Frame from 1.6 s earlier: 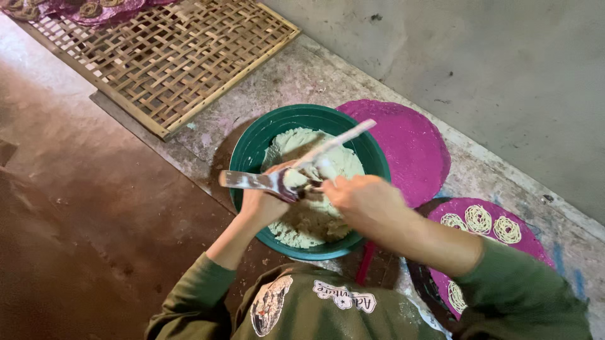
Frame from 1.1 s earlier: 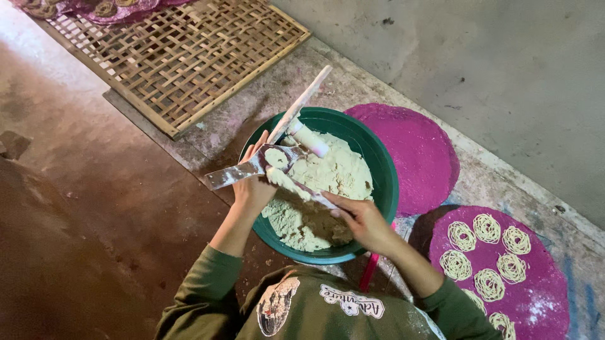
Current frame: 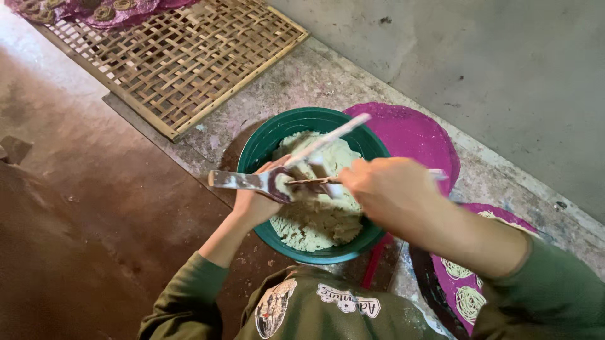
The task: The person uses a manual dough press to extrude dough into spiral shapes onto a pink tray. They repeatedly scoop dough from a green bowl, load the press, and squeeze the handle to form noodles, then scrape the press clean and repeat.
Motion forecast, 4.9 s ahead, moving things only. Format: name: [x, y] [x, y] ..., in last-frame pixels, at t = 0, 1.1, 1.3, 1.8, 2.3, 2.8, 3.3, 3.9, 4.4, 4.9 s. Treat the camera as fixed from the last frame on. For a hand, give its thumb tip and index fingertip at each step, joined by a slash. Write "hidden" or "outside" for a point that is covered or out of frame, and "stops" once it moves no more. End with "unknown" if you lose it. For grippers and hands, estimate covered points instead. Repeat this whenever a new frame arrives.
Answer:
wooden hand dough press: [282, 181] [303, 171] [399, 240] [478, 331] outside outside [548, 318] [522, 289] [531, 294] [537, 300]
metal knife: [326, 180] [317, 231] stops
pink round mesh tray with dough spirals: [482, 264] [482, 264] [482, 264] [482, 264] [494, 275] [460, 254] [484, 261] stops
left hand: [292, 191]/[290, 159] [316, 202]/[311, 174] [386, 280]/[392, 253] outside/[487, 335] [463, 275]/[457, 239] [423, 226]/[422, 210] [523, 220]/[565, 244] [491, 219]/[496, 224] [499, 219]/[505, 225] [492, 248]/[490, 253]
right hand: [365, 190]/[362, 189] [365, 188]/[363, 147] [488, 211]/[432, 177] outside/[536, 339] outside outside outside [560, 331]/outside [562, 332]/outside outside

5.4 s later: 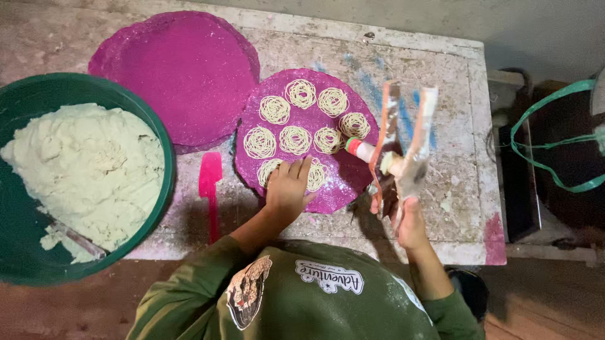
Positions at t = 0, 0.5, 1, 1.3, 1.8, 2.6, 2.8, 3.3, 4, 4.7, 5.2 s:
wooden hand dough press: [397, 162] [438, 179] [441, 172] [348, 160] [316, 145] [327, 138] [327, 135] [349, 131] [365, 147] [377, 129] [389, 121]
small dough spiral: [313, 175] [317, 172] [130, 156] hidden hidden hidden hidden hidden hidden hidden hidden
left hand: [315, 193]/[308, 155] [317, 179]/[324, 167] [131, 166]/[132, 140] [220, 135]/[255, 108] [238, 109]/[252, 118] [250, 103]/[268, 110] [259, 107]/[284, 111] [296, 171]/[286, 142] [299, 92]/[315, 110] [309, 79]/[326, 93] [343, 123]/[340, 115]
right hand: [418, 200]/[382, 187] [456, 219]/[410, 196] [461, 212]/[413, 187] [390, 173]/[357, 188] [348, 157]/[362, 177] [360, 147]/[366, 159] [358, 146]/[363, 161] [379, 146]/[378, 161] [395, 158]/[397, 183] [409, 141]/[411, 156] [413, 141]/[412, 158]

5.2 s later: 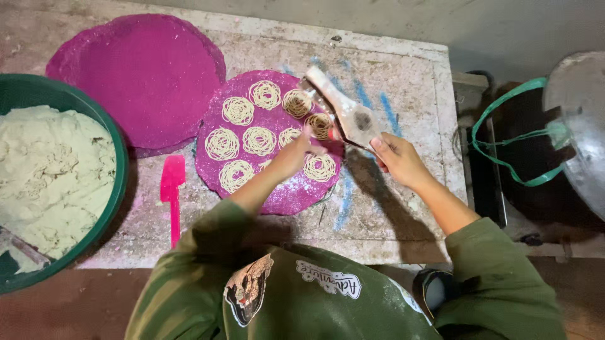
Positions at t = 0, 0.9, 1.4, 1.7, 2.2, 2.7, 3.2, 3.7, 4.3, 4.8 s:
wooden hand dough press: [352, 120] [370, 172] [410, 248] [424, 247] [416, 202] [409, 203] [153, 278] outside outside outside
pink round mesh sheet: [138, 82] [138, 82] [136, 71] [150, 56] [268, 84] [270, 134] [261, 140] stops
left hand: [307, 123]/[307, 116] [165, 135]/[166, 116] [161, 73]/[162, 75] [144, 35]/[128, 40] [274, 133]/[293, 116] [273, 192]/[285, 178] [167, 266]/[166, 218] outside/[2, 257] outside outside
right hand: [374, 139]/[376, 157] [373, 203]/[352, 192] [398, 274]/[378, 259] [413, 273]/[391, 251] [409, 233]/[387, 215] [402, 238]/[382, 219] [189, 259]/[166, 239] [41, 283]/[49, 257] outside outside

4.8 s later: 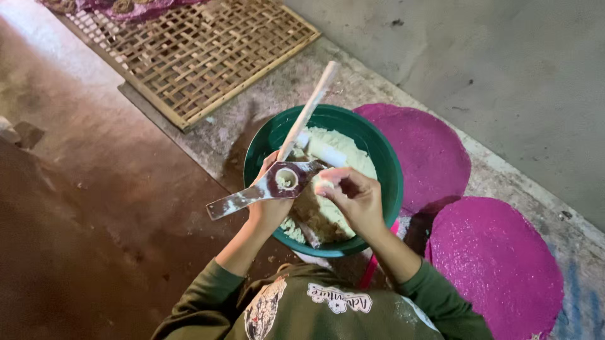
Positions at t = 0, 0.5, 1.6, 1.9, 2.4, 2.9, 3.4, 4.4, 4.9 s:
wooden hand dough press: [288, 175] [261, 165] [266, 165] [297, 180] [296, 180] [292, 164] [297, 151] [381, 249] [475, 287]
metal knife: [308, 233] [308, 233] [348, 237] [371, 205] [354, 185] [355, 174] [342, 172] [322, 201] [312, 216]
left hand: [301, 176]/[287, 154] [277, 164]/[259, 144] [281, 166]/[267, 146] [309, 185]/[300, 161] [308, 197]/[303, 170] [304, 174]/[299, 152] [303, 164]/[294, 140] [374, 268]/[368, 244] [458, 310]/[469, 277]
right hand: [320, 188]/[322, 178] [293, 202]/[300, 191] [360, 246]/[340, 237] [385, 210]/[371, 211] [370, 191]/[368, 189] [376, 188]/[362, 177] [351, 191]/[343, 172] [438, 268]/[440, 229] outside/[486, 294]

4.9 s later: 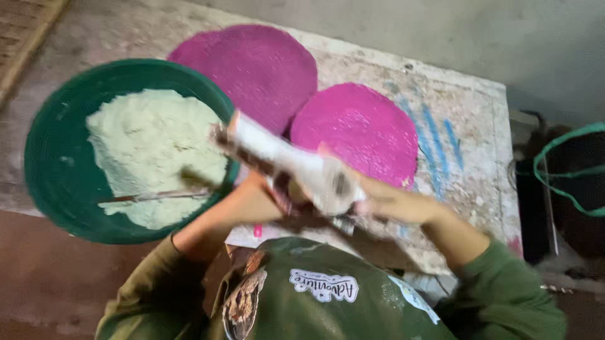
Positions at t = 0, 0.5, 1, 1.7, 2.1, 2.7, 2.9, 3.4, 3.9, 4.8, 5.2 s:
wooden hand dough press: [312, 179] [372, 169] [355, 154] [358, 133] [361, 134] [349, 133] [331, 116] [328, 112] [339, 107] [381, 106] [390, 107]
left hand: [307, 208]/[312, 173] [304, 114]/[327, 107] [295, 103]/[306, 108] [298, 80]/[319, 82] [323, 154]/[326, 136] [278, 72]/[307, 77] [263, 66]/[284, 78] [261, 66]/[282, 76] [277, 76]/[311, 78] [312, 160]/[312, 156] [309, 144]/[307, 145]
right hand: [357, 209]/[327, 180] [411, 175]/[394, 208] [390, 161]/[392, 197] [391, 145]/[393, 171] [391, 149]/[390, 168] [383, 139]/[378, 171] [362, 128]/[365, 154] [357, 121]/[361, 144] [366, 115]/[372, 137] [410, 130]/[387, 147] [419, 132]/[393, 150]

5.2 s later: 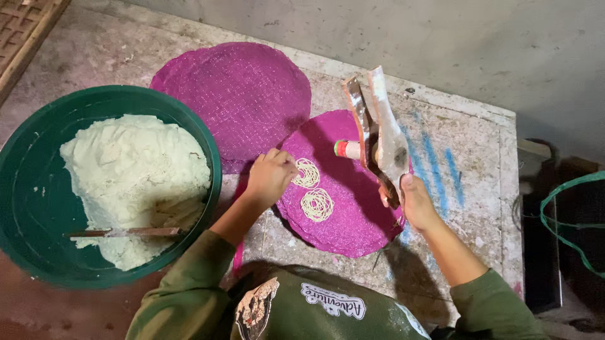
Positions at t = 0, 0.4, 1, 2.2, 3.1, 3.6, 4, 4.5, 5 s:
wooden hand dough press: [381, 144] [338, 149] [333, 114] [360, 105] [88, 264] outside [10, 226] [4, 219] [50, 218]
metal knife: [123, 232] [123, 232] [123, 232] [123, 232] [110, 235] [103, 236] [118, 235] [135, 234] [99, 197]
left hand: [295, 176]/[294, 175] [271, 82]/[296, 92] [264, 61]/[284, 79] [314, 133]/[312, 106] [43, 284]/[81, 250] [17, 219]/outside [39, 213]/[8, 204] [31, 208]/[1, 201] [81, 222]/[47, 192]
right hand: [410, 177]/[383, 189] [370, 153]/[367, 183] [360, 123]/[366, 141] [376, 128]/[376, 137] [196, 229]/[189, 208] [148, 231]/[137, 214] [137, 183]/[137, 182] [163, 231]/[157, 227] [127, 191]/[134, 184]

